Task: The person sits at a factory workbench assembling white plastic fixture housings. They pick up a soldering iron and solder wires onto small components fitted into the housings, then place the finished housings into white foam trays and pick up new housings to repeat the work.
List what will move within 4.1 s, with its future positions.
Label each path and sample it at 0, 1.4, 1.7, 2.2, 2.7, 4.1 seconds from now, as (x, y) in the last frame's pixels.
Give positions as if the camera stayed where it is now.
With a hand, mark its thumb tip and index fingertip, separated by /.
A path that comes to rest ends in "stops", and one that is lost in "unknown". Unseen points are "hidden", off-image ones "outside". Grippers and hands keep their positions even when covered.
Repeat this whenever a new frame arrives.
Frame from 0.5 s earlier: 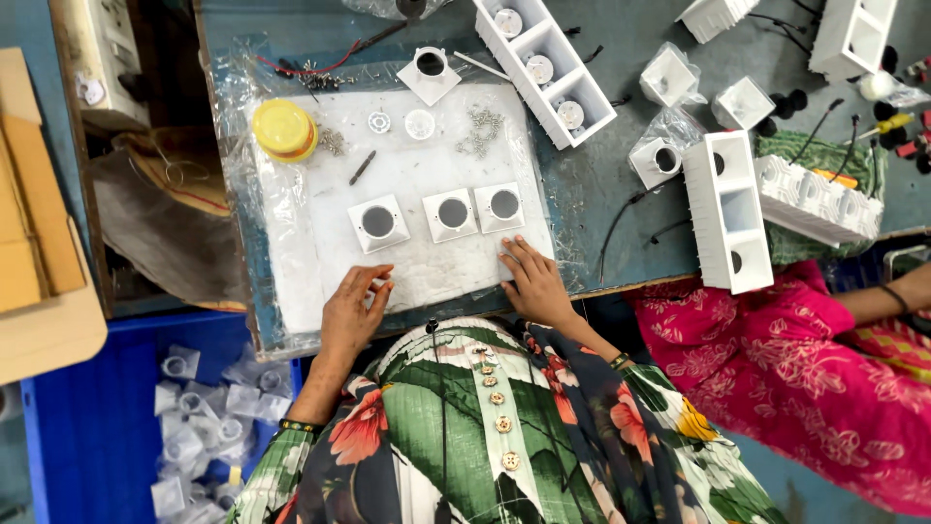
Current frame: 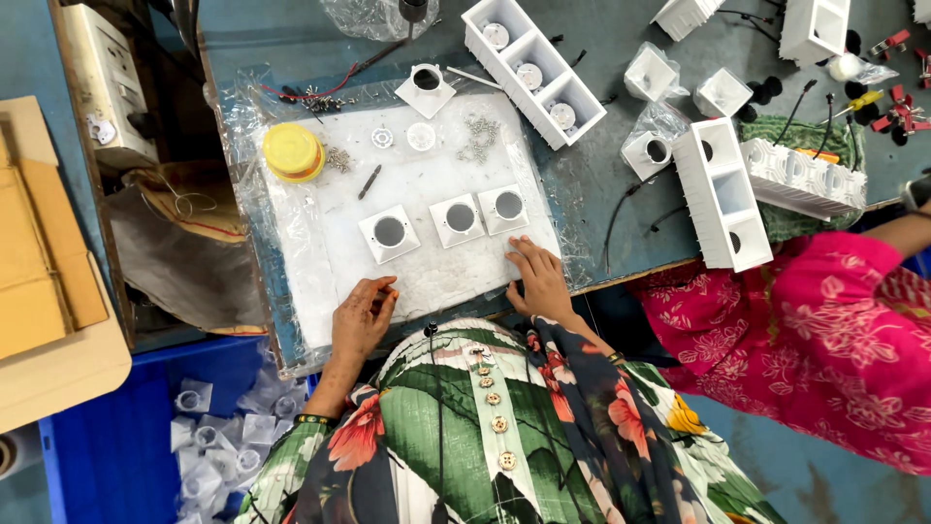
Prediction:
left hand: (395, 295)/(394, 280) (413, 290)/(404, 279) (421, 290)/(410, 279) (428, 304)/(421, 289) (376, 402)/(384, 393) (369, 284)/(390, 269)
right hand: (515, 283)/(509, 255) (522, 278)/(517, 251) (525, 277)/(521, 250) (524, 277)/(521, 251) (519, 280)/(517, 254) (436, 345)/(414, 363)

